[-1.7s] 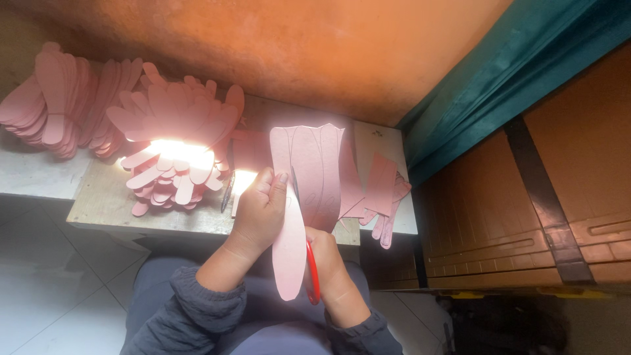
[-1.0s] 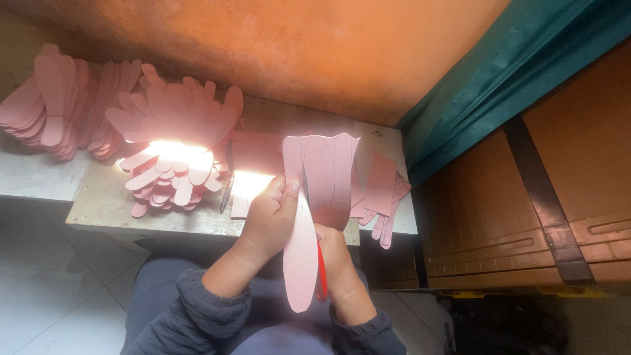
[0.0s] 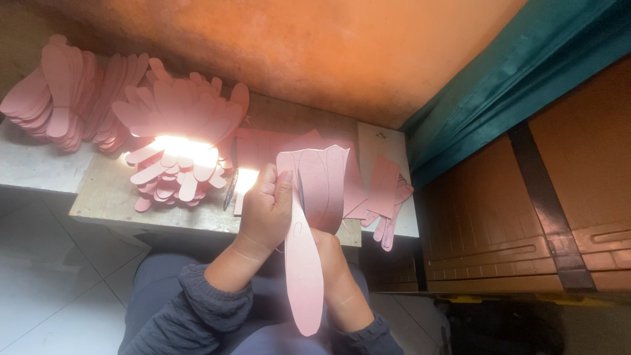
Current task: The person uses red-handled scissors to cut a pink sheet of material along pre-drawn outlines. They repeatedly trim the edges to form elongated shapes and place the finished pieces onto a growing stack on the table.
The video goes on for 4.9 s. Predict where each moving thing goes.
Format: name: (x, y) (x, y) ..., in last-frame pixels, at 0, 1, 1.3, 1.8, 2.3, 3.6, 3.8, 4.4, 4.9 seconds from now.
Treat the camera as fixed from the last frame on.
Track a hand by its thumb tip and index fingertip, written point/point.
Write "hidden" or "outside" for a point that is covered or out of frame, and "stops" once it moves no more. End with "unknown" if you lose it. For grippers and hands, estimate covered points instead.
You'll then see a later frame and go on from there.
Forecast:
red-handled scissors: (303, 207) (311, 199) (309, 198) (321, 212) (313, 225) (316, 204) (318, 201) (343, 190) (355, 206)
pink insole-shaped cutout: (300, 242) (313, 255) (311, 253) (314, 261) (297, 264) (288, 252) (281, 249) (301, 191) (289, 181)
pink sheet with drawn outlines: (323, 187) (333, 193) (332, 191) (342, 199) (337, 200) (333, 184) (333, 184) (340, 184) (340, 184)
left hand: (289, 175)/(284, 190) (301, 185)/(304, 189) (300, 184)/(300, 194) (310, 195)/(310, 205) (299, 183)/(307, 180) (303, 173)/(308, 182) (300, 173)/(305, 178) (269, 153)/(275, 147) (249, 155)/(252, 155)
right hand: (290, 243)/(285, 242) (300, 237)/(297, 241) (296, 238)/(295, 244) (304, 235)/(306, 239) (305, 235)/(304, 238) (306, 211)/(305, 217) (307, 211)/(309, 214) (327, 191)/(320, 197) (333, 211)/(328, 195)

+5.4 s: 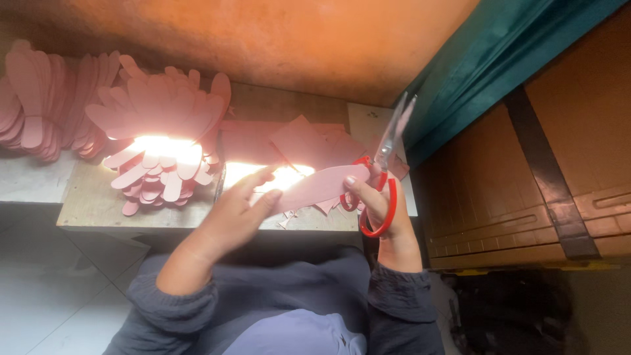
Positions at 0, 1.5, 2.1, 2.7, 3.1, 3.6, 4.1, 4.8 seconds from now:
red-handled scissors: (381, 168) (307, 229) (304, 239) stops
pink insole-shaped cutout: (311, 188) (264, 174) (266, 182) (260, 181) (261, 181) (263, 181) (267, 186) (267, 186)
right hand: (351, 181)/(347, 177) (281, 261)/(289, 249) (282, 272)/(287, 254) (284, 274)/(302, 256) (286, 274)/(291, 256) (288, 266)/(293, 260) (288, 267)/(294, 260) (294, 255)/(302, 258)

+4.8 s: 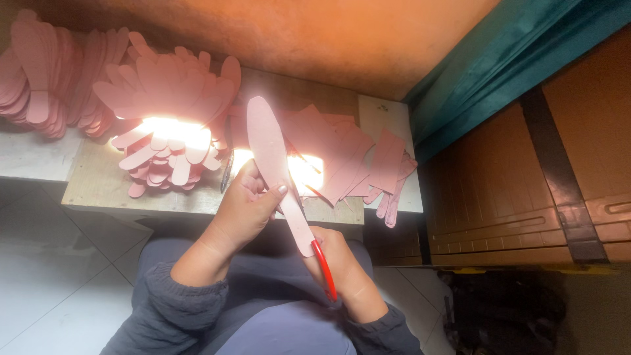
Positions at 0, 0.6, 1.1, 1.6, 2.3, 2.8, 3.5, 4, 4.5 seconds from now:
pink insole-shaped cutout: (277, 175) (275, 175) (248, 159) (278, 176) (287, 184) (285, 183) (287, 204) (286, 202) (296, 213)
left hand: (285, 187)/(282, 169) (279, 183)/(281, 172) (255, 165)/(256, 156) (285, 184)/(291, 177) (294, 194)/(298, 188) (291, 192)/(296, 185) (288, 198)/(296, 200) (286, 193)/(293, 192) (298, 205)/(303, 204)
right hand: (301, 246)/(308, 249) (295, 250)/(300, 249) (306, 248)/(294, 240) (307, 245)/(300, 241) (309, 245)/(296, 231) (307, 241)/(311, 251) (304, 254)/(300, 250) stops

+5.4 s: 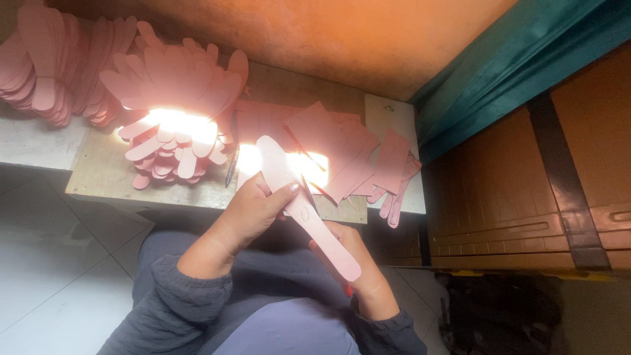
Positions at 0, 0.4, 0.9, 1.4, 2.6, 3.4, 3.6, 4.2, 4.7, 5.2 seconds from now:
red-handled scissors: (321, 227) (320, 224) (320, 218) (317, 213) (351, 205) (352, 192) (351, 192) (370, 146) (331, 201) (336, 197)
pink insole-shaped cutout: (301, 206) (303, 210) (307, 213) (301, 206) (174, 78) hidden hidden hidden hidden hidden
pink sheet with drawn outlines: (349, 163) (349, 163) (349, 163) (349, 163) (349, 163) (349, 164) (348, 146) (295, 84) (243, 73) (237, 90)
left hand: (297, 187)/(304, 190) (298, 191)/(303, 192) (302, 195)/(308, 193) (296, 189)/(300, 188) (197, 85)/(171, 62) (331, 193)/(316, 176) (323, 165)/(315, 163) (303, 159)/(307, 148) (296, 151)/(306, 134) (318, 163)/(326, 159)
right hand: (311, 242)/(312, 244) (310, 242)/(309, 240) (309, 237)/(308, 238) (303, 228)/(300, 228) (339, 210)/(340, 211) (340, 202)/(341, 200) (340, 199)/(342, 196) (336, 156)/(340, 154) (304, 212)/(304, 199) (311, 214)/(313, 199)

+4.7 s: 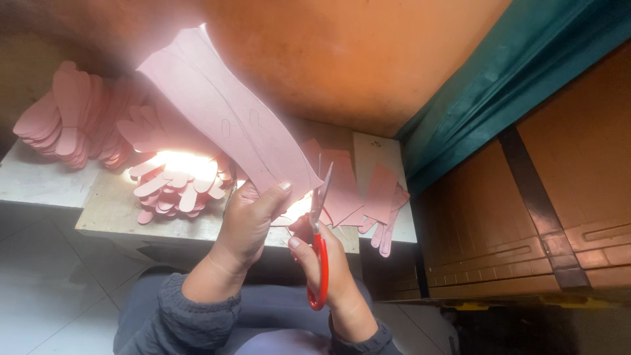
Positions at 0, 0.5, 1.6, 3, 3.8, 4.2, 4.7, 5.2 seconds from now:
red-handled scissors: (317, 230) (321, 226) (325, 228) (331, 243) (329, 246) (323, 242) (318, 249) (314, 246)
pink sheet with drawn outlines: (235, 123) (230, 136) (227, 160) (250, 159) stops
left hand: (282, 185)/(292, 170) (302, 194)/(309, 191) (305, 200)/(310, 190) (305, 213)/(312, 203) (302, 220)/(311, 209) (297, 210)/(306, 201) (282, 190)/(286, 178) (279, 187)/(282, 177)
right hand: (291, 240)/(293, 228) (298, 242)/(300, 228) (311, 242)/(311, 242) (323, 257)/(321, 257) (316, 256)/(315, 256) (315, 255)/(315, 260) (306, 262)/(304, 261) (306, 260)/(306, 265)

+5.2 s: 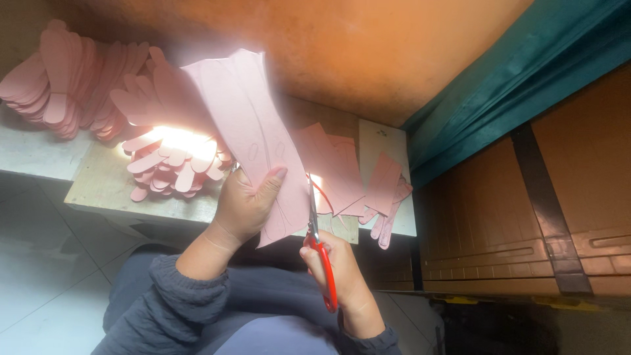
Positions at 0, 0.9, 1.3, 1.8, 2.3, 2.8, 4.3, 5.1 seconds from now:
red-handled scissors: (314, 236) (313, 228) (321, 218) (305, 217) (322, 179) (299, 212) (316, 226) (310, 193)
pink sheet with drawn outlines: (254, 145) (267, 155) (266, 155) (268, 172) (273, 165) (255, 186) (288, 225) (290, 225)
left hand: (282, 172)/(286, 162) (287, 177)/(290, 162) (282, 179)/(286, 167) (269, 165)/(276, 155) (275, 164)/(282, 148) (259, 161)/(264, 142) (282, 184)/(295, 176) (283, 187)/(293, 176)
right hand: (305, 249)/(305, 255) (303, 237)/(300, 242) (307, 228)/(300, 227) (283, 229)/(281, 231) (290, 193)/(290, 181) (278, 224)/(282, 223) (288, 233)/(287, 223) (290, 225)/(286, 223)

